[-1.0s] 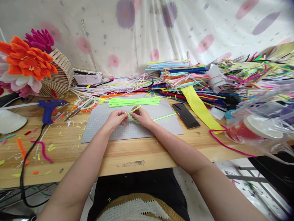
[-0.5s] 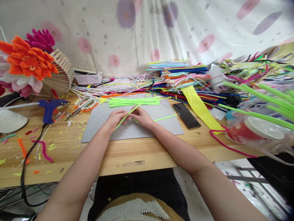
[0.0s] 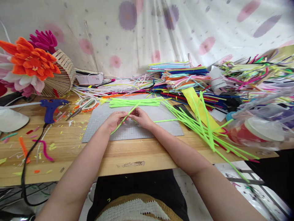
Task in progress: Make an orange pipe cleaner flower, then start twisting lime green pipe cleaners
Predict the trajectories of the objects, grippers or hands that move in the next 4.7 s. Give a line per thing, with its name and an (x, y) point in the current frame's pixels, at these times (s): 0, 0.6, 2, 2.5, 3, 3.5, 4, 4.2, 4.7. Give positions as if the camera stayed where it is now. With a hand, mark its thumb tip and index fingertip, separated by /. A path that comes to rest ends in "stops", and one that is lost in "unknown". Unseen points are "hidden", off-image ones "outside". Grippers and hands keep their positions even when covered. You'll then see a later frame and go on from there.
long lime green pipe cleaner stem: (124, 119) (116, 114) (116, 116) (116, 115) (120, 114) (120, 113) (120, 114) (124, 121) (121, 122)
lime green pipe cleaner: (155, 122) (142, 116) (142, 116) (142, 117) (142, 117) (139, 118) (142, 117) (149, 117) (150, 118)
large bunch of lime green pipe cleaners: (204, 129) (204, 129) (195, 127) (181, 85) (184, 64) (136, 94) (132, 96) stops
left hand: (129, 114)/(129, 115) (118, 107)/(117, 109) (119, 108)/(118, 110) (120, 109)/(120, 111) (122, 111)/(121, 114) (121, 111)/(120, 114) (124, 109)/(122, 112) (130, 113)/(128, 115) (128, 115)/(128, 116)
right hand: (127, 116)/(130, 114) (166, 101)/(170, 97) (182, 124)/(184, 118) (175, 86)/(176, 78) (153, 72)/(155, 69) (121, 97)/(119, 87) (129, 110)/(134, 105) (127, 115)/(129, 111) (127, 118)/(125, 113)

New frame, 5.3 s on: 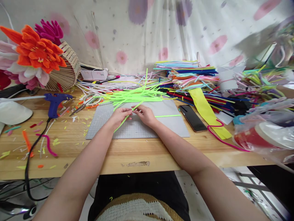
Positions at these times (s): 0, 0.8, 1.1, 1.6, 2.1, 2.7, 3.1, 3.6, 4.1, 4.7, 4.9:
long lime green pipe cleaner stem: (125, 119) (129, 111) (129, 113) (130, 112) (132, 112) (127, 120) (126, 119) (130, 116) (126, 119) (130, 112) (131, 111)
lime green pipe cleaner: (156, 117) (156, 117) (156, 116) (156, 115) (154, 112) stops

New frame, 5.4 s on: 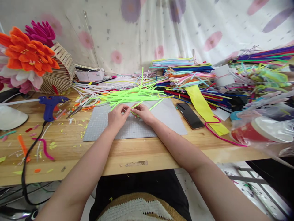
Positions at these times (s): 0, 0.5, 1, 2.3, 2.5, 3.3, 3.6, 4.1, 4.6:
long lime green pipe cleaner stem: (130, 109) (127, 113) (125, 117) (125, 116) (129, 111) (125, 120) (130, 113) (131, 113) (124, 123)
left hand: (130, 109)/(128, 109) (130, 107)/(128, 112) (128, 105)/(129, 109) (129, 107)/(126, 107) (131, 109)/(127, 105) (132, 111)/(131, 112) stops

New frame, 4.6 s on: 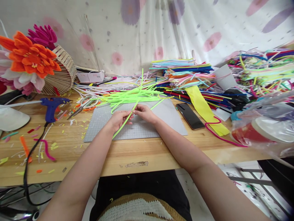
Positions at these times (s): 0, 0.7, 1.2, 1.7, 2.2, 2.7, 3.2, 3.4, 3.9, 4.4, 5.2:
long lime green pipe cleaner stem: (124, 124) (124, 123) (131, 112) (130, 111) (124, 121) (118, 123) (116, 147) (116, 150) (116, 156) (77, 164) (51, 193)
lime green pipe cleaner: (151, 109) (151, 108) (151, 108) (150, 109) (150, 109) (145, 110) (148, 101) (150, 100) (143, 108) (132, 129) (119, 135)
left hand: (131, 112)/(133, 114) (133, 114)/(133, 115) (132, 112)/(131, 111) (132, 113)/(132, 114) (133, 110)/(132, 111) (123, 103)/(122, 107) (122, 93)/(121, 96) (131, 101)/(129, 103) (129, 106)/(127, 106) (107, 130)/(106, 127) (86, 142)/(83, 134)
right hand: (132, 111)/(133, 112) (132, 112)/(134, 113) (132, 110)/(134, 112) (131, 110)/(133, 113) (131, 109)/(130, 110) (130, 111)/(130, 113) (139, 100)/(139, 100) (144, 97)/(142, 97) (138, 108)/(140, 109) (122, 131)/(122, 132) (109, 138)/(108, 139)

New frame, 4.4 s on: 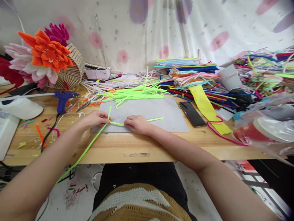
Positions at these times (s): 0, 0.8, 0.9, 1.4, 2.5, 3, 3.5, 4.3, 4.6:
long lime green pipe cleaner stem: (86, 150) (64, 173) (64, 173) (60, 175) (59, 175) (65, 168) (93, 147) (130, 144) (132, 148)
lime green pipe cleaner: (136, 123) (124, 128) (124, 128) (124, 128) (124, 128) (126, 122) (139, 93) (139, 93) (134, 88)
left hand: (113, 122)/(111, 120) (93, 132)/(91, 125) (94, 132)/(92, 124) (94, 132)/(92, 124) (94, 131)/(93, 126) (99, 124)/(98, 122) (119, 92)/(119, 97) (132, 92)/(138, 92) (127, 87)/(129, 88)
right hand: (126, 124)/(126, 126) (114, 130)/(114, 131) (115, 130)/(114, 131) (114, 129)/(114, 130) (111, 130)/(113, 132) (114, 121)/(114, 123) (132, 85)/(130, 88) (136, 82)/(136, 84) (136, 86)/(137, 87)

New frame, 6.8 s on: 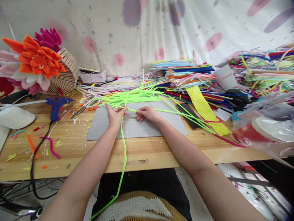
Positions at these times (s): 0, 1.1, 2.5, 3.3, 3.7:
long lime green pipe cleaner stem: (125, 161) (126, 160) (120, 157) (122, 157) (122, 158)
lime green pipe cleaner: (134, 111) (135, 110) (117, 106) (126, 107) (133, 110)
small bunch of lime green pipe cleaners: (189, 115) (189, 115) (192, 79) hidden hidden
left hand: (127, 108)/(108, 102) (130, 111)/(127, 109) (122, 105)/(121, 106) (128, 107)/(127, 108) (135, 109)/(133, 112)
right hand: (136, 111)/(136, 114) (136, 109)/(138, 112) (184, 78)/(190, 79) (142, 106)/(140, 103) (136, 111)/(136, 112)

